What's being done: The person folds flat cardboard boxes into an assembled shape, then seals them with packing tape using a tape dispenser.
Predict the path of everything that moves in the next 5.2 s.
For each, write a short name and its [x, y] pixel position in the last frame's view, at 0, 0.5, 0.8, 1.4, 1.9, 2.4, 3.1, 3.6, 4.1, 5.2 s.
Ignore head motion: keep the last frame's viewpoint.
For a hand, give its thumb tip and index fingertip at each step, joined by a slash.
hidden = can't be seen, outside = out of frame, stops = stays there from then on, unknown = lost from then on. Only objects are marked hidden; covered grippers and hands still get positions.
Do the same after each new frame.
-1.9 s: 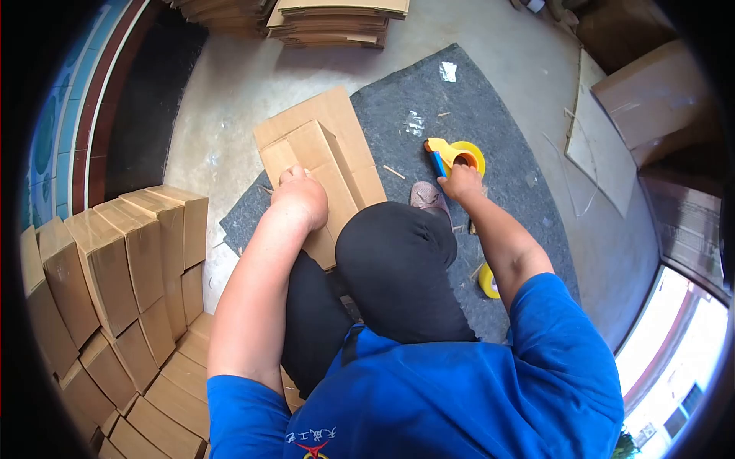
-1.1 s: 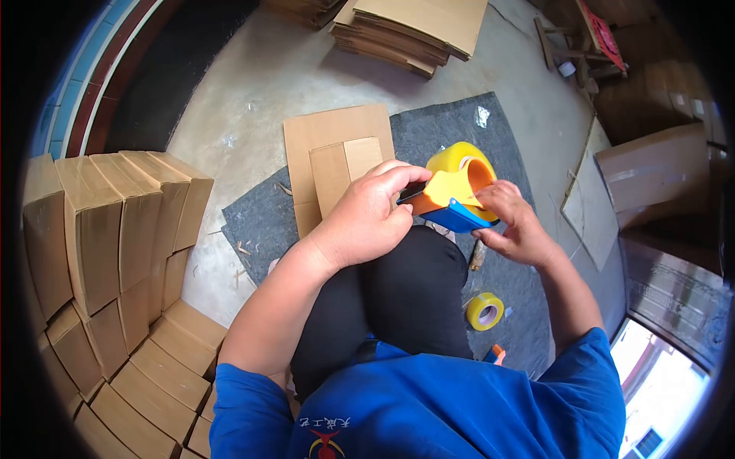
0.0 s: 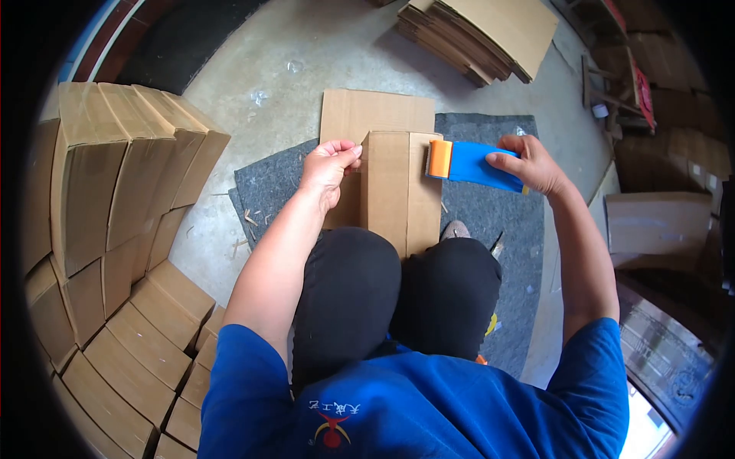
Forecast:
assembled brown cardboard box: [401, 189] [402, 189] [403, 191] [405, 195] [400, 192] [386, 194] [408, 211] stops
blue and orange tape dispenser with yellow roll: [475, 164] [475, 163] [477, 163] [484, 167] [488, 168] [485, 177] [544, 210] [559, 345] [521, 341] [483, 306]
left hand: [360, 148]/[354, 146] [356, 162]/[346, 152] [359, 137]/[363, 137] [426, 137]/[412, 138] [422, 137]/[410, 137] [355, 110]/[368, 121] [460, 156]/[455, 154] [500, 355]/[531, 347] [417, 322]/[425, 307] [397, 281]/[397, 284]
right hand: [489, 159]/[500, 164] [489, 158]/[500, 167] [490, 156]/[500, 166] [497, 157]/[504, 166] [488, 166]/[503, 167] [455, 180]/[458, 146] [564, 219]/[555, 213] [586, 360]/[582, 328] [548, 351]/[548, 323] [498, 314]/[505, 295]

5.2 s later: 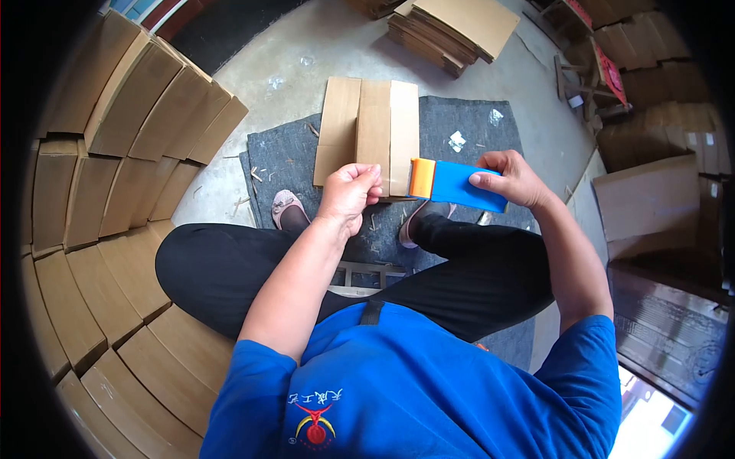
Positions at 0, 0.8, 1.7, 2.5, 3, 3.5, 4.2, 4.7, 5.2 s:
blue and orange tape dispenser with yellow roll: [458, 185] [437, 182] [468, 176] [463, 180] [442, 204] [445, 207] [499, 162] [454, 165] [430, 156]
left hand: [376, 165]/[377, 172] [352, 167]/[353, 172] [407, 195]/[397, 149] [406, 195]/[400, 151] [398, 183]/[398, 151] [383, 97]/[363, 73] [343, 131]/[323, 135] [380, 124]/[415, 144] [342, 140]/[345, 144]
right hand: [471, 179]/[479, 180] [442, 175]/[455, 177] [471, 169]/[482, 172] [438, 185]/[447, 182] [416, 219]/[414, 213] [415, 214]/[421, 205] [489, 155]/[504, 156] [468, 169]/[474, 157] [433, 149]/[446, 147]

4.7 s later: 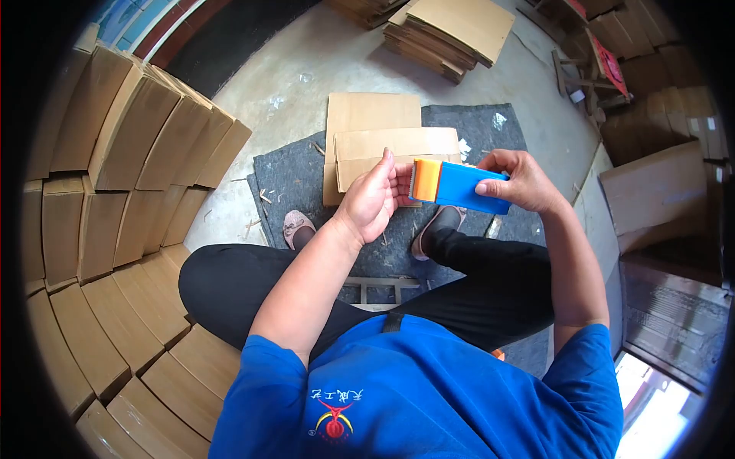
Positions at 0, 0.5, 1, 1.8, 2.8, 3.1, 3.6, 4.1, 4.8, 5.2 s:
assembled brown cardboard box: [393, 156] [393, 156] [393, 156] [392, 162] [401, 159] [403, 158] [410, 157] [420, 153] stops
blue and orange tape dispenser with yellow roll: [461, 186] [439, 178] [413, 148] [405, 151] [494, 154] [491, 157] [488, 157] [488, 160] [501, 160] [506, 164]
left hand: [385, 150]/[421, 166] [348, 164]/[352, 167] [322, 151]/[320, 156] [334, 152]/[329, 153] [343, 146]/[343, 151] [345, 148]/[333, 148] [442, 157]/[437, 128] [472, 172]/[461, 127] [463, 167]/[460, 139] [461, 167]/[459, 143]
right hand: [475, 190]/[480, 176] [439, 171]/[452, 166] [392, 139]/[415, 134] [387, 142]/[412, 136] [488, 142]/[498, 145] [490, 145]/[496, 148] [491, 145]/[495, 145] [496, 149]/[496, 152] [511, 148]/[514, 155] [508, 152]/[517, 154]

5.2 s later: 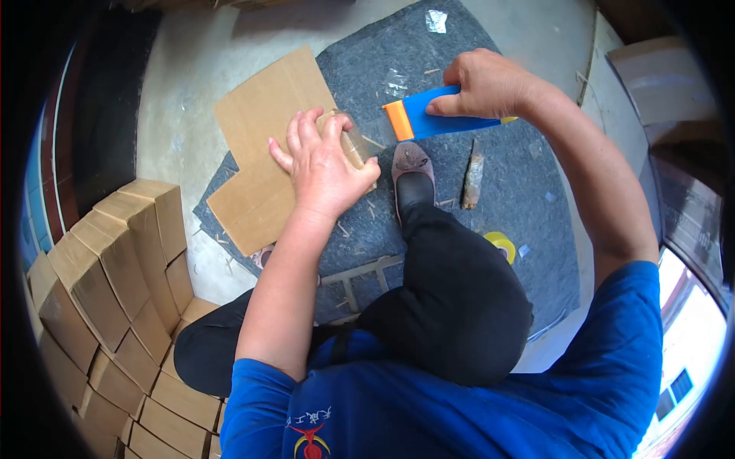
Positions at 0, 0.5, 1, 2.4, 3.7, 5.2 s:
assembled brown cardboard box: [287, 188] [284, 194] [303, 186] [313, 175] [282, 184] [223, 198]
blue and orange tape dispenser with yellow roll: [446, 112] [436, 128] [440, 131] [460, 123] stops
left hand: [365, 161]/[346, 128] [344, 166]/[346, 119] [344, 154]/[345, 121] [344, 150]/[336, 110] [221, 216]/[231, 209] [279, 263]/[279, 249]
right hand: [432, 110]/[457, 96] [370, 152]/[375, 139] [418, 145]/[419, 130] [351, 103]/[356, 88] [327, 134]/[336, 102] [214, 135]/[244, 111]

